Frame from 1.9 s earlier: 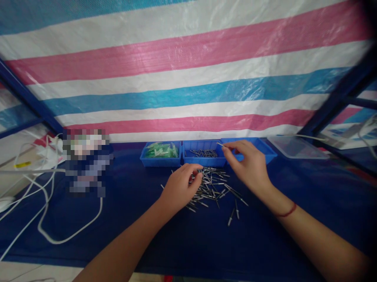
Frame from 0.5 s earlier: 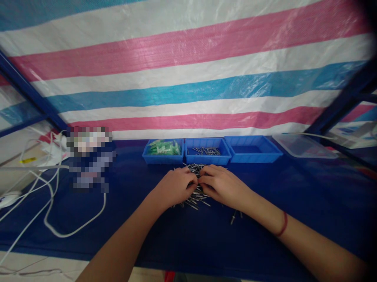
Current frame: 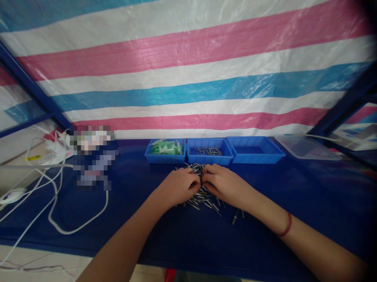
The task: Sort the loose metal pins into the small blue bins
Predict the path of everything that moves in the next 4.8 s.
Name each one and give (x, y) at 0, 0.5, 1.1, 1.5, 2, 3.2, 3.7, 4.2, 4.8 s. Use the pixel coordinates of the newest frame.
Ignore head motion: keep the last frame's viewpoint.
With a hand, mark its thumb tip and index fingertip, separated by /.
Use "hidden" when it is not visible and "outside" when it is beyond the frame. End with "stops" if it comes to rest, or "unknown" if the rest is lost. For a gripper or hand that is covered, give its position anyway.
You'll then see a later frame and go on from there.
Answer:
metal pin: hidden (206, 173) (211, 173) (207, 160) hidden hidden hidden hidden hidden
left hand: (201, 186)/(199, 188) (207, 175)/(206, 181) (211, 179)/(210, 179) (202, 169)/(203, 162) (190, 178)/(192, 181) (202, 168)/(203, 166) (206, 167)/(209, 166) (206, 167)/(209, 167) (203, 180)/(209, 174)
right hand: (204, 183)/(204, 186) (211, 176)/(206, 178) (213, 175)/(212, 176) (214, 162)/(210, 162) (202, 183)/(199, 186) (207, 175)/(205, 175) (207, 170)/(205, 172) (211, 167)/(209, 167) (220, 166)/(214, 166)

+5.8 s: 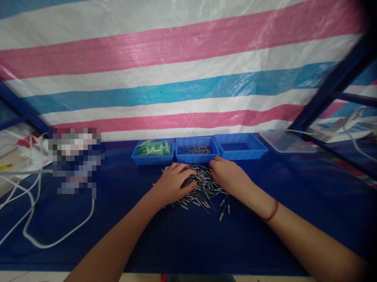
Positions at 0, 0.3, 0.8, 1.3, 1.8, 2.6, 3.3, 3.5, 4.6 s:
pile of metal pins: (198, 186) (198, 186) (198, 186) (198, 186) (198, 186) (182, 189) (182, 187) (182, 186) (198, 181)
left hand: (197, 184)/(198, 175) (196, 182)/(198, 173) (195, 172)/(195, 168) (191, 167)/(192, 166) (192, 169)/(194, 172) (175, 170)/(182, 170) (161, 175)/(167, 169) (171, 189)/(171, 171) (181, 207)/(188, 180)
right hand: (212, 167)/(212, 171) (213, 168)/(210, 169) (198, 170)/(198, 169) (194, 169)/(195, 169) (195, 168)/(195, 167) (193, 184)/(190, 182) (203, 180)/(197, 175) (200, 200)/(193, 177) (234, 242)/(229, 188)

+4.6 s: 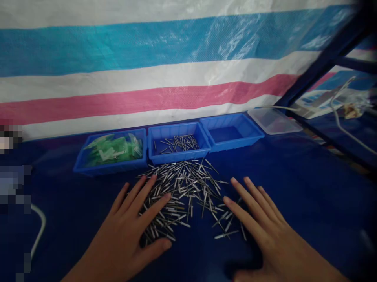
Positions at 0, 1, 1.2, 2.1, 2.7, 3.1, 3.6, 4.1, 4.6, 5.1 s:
pile of metal pins: (184, 196) (172, 202) (172, 201) (179, 233) (179, 233) (179, 233) (179, 233) (163, 206) (171, 200) (185, 194)
metal pin: hidden hidden hidden (192, 176) (189, 192) (198, 183) hidden hidden hidden hidden
left hand: (162, 237)/(170, 196) (181, 243)/(162, 186) (183, 228)/(165, 181) (162, 159)/(173, 158) (132, 156)/(144, 155) (193, 184)/(193, 175) (148, 192)/(156, 188) (141, 226)/(148, 217) (150, 220)/(147, 197) (188, 207)/(173, 176)
right hand: (233, 268)/(224, 200) (183, 270)/(174, 185) (173, 246)/(169, 185) (194, 182)/(188, 171) (195, 197)/(186, 190) (201, 192)/(194, 181) (198, 193)/(188, 184) (187, 208)/(173, 203) (190, 204)/(179, 196) (196, 194)/(191, 195)

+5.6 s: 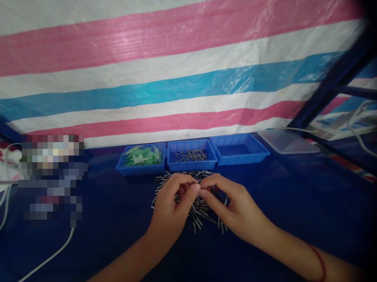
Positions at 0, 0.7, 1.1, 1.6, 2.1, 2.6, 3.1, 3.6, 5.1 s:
metal pin: (199, 186) (203, 184) (213, 172) (225, 159) stops
metal pin: hidden hidden hidden hidden hidden (194, 188) (194, 182) (236, 150) hidden
left hand: (195, 187)/(196, 187) (192, 188)/(196, 187) (194, 199)/(195, 188) (193, 199)/(191, 195) (192, 194)/(191, 192) (193, 189)/(193, 187) (188, 185)/(191, 184) (190, 195)/(190, 191) (193, 189)/(194, 189)
right hand: (203, 192)/(200, 195) (209, 189)/(207, 188) (232, 149)/(232, 146) (201, 190)/(195, 187) (197, 197)/(193, 197) (197, 195)/(195, 199) (201, 185)/(201, 184) (231, 150)/(233, 147) (195, 194)/(193, 196)

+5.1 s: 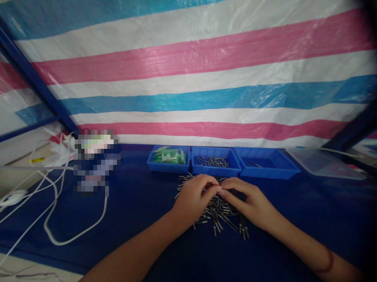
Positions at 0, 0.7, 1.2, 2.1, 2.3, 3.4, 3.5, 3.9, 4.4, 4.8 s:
metal pin: hidden hidden hidden hidden hidden (224, 189) (224, 189) (226, 187) (255, 155) (263, 159)
left hand: (220, 188)/(220, 188) (224, 192)/(225, 193) (220, 187)/(220, 188) (215, 195)/(214, 195) (216, 192)/(215, 193) (224, 195)/(226, 200) (225, 196)/(227, 203) (224, 192)/(224, 194) (222, 202)/(219, 188) (217, 198)/(217, 195)
right hand: (221, 193)/(218, 195) (227, 189)/(227, 189) (226, 189)/(224, 189) (238, 177)/(235, 175) (224, 192)/(221, 190) (228, 190)/(228, 192) (227, 191)/(227, 193) (230, 191)/(227, 190) (260, 162)/(258, 160) (246, 169)/(248, 157)

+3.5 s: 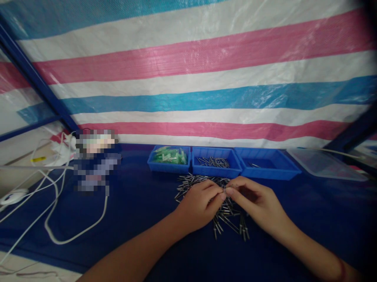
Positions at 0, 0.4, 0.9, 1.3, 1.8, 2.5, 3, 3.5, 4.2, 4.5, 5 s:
metal pin: (224, 190) (226, 187) (256, 156) (263, 160) (274, 166) stops
left hand: (226, 197)/(227, 203) (224, 192)/(225, 195) (222, 202)/(219, 189) (218, 198)/(217, 195) (216, 197)/(214, 195) (217, 187)/(218, 187) (221, 189)/(221, 189) (216, 184)/(218, 185) (224, 205)/(220, 195) (219, 200)/(218, 200) (225, 209)/(221, 199)
right hand: (228, 192)/(227, 193) (231, 191)/(227, 190) (261, 162)/(259, 160) (247, 170)/(248, 157) (226, 192)/(220, 186) (222, 197)/(215, 194) (221, 198)/(217, 200) (226, 192)/(223, 191) (267, 160)/(268, 158) (247, 171)/(244, 168) (230, 190)/(224, 187)

